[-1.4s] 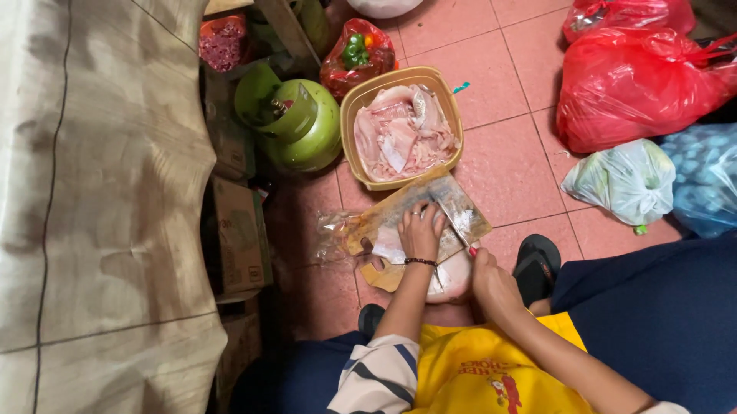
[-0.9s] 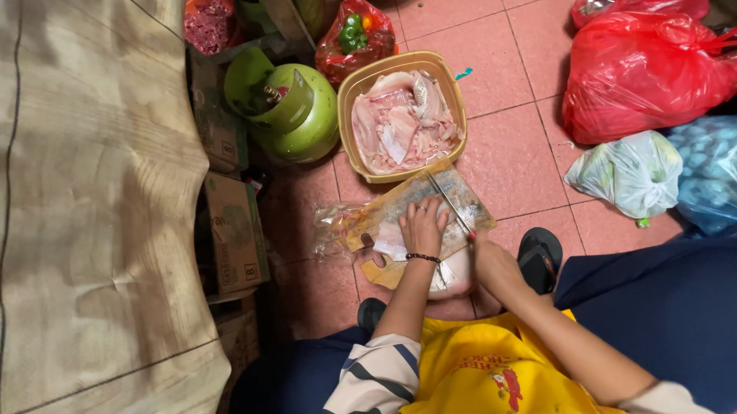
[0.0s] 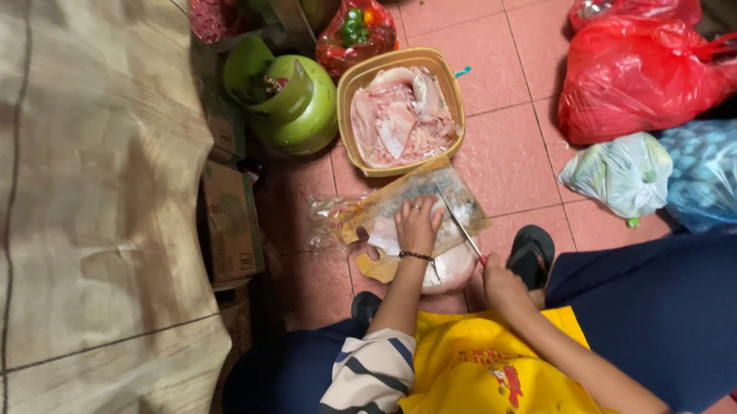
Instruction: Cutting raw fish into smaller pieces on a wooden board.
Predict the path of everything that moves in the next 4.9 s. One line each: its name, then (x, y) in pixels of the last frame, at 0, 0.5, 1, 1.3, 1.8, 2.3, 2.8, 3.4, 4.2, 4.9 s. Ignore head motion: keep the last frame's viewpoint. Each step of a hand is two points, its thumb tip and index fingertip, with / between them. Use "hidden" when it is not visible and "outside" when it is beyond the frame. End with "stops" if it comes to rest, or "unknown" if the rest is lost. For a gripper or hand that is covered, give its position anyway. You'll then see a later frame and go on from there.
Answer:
red-handled kitchen knife: (463, 230) (443, 200) (458, 232) (447, 223) (438, 209) (445, 229) (454, 239) (429, 206) (439, 219) (424, 206)
pink raw fish fillet: (427, 213) (425, 213) (429, 212) (420, 211) (420, 211) (412, 210) (411, 211) stops
left hand: (444, 211)/(436, 201) (441, 211)/(436, 199) (445, 214)/(438, 201) (399, 192)/(392, 176) (398, 198)/(396, 191) (428, 212)/(421, 198) stops
right hand: (485, 270)/(489, 270) (461, 233)/(467, 233) (453, 288)/(470, 275) (438, 284)/(458, 264) (448, 251)/(457, 247) (469, 265)/(469, 270) (476, 283)/(484, 279) (450, 240)/(455, 240) (462, 255)/(470, 255) (447, 239)/(455, 237)

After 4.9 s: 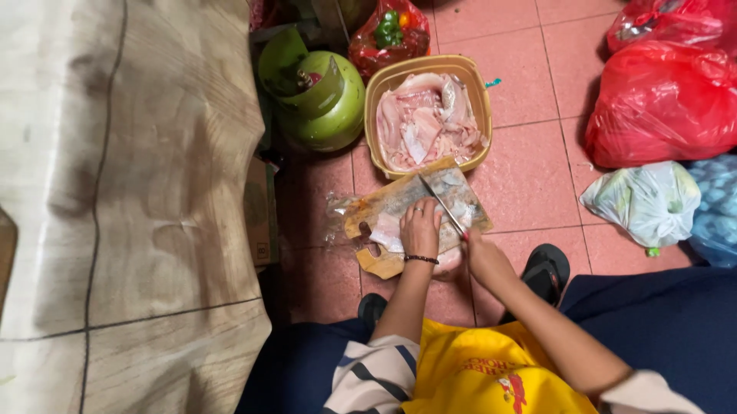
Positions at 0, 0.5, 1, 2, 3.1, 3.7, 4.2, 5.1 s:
red-handled kitchen knife: (444, 208) (459, 221) (437, 201) (449, 216) (448, 216) (459, 235) (458, 227) (449, 225)
left hand: (442, 215)/(437, 203) (440, 215)/(436, 203) (439, 215)/(436, 203) (438, 217)/(434, 206) (437, 217)/(432, 204) (438, 222)/(432, 205) (441, 214)/(437, 205) (441, 230)/(433, 209)
right hand: (465, 243)/(472, 242) (479, 260)/(487, 260) (455, 233)/(462, 233) (471, 250)/(479, 248) (468, 252)/(474, 250) (475, 271)/(483, 270) (478, 267)/(486, 267) (465, 261)/(471, 251)

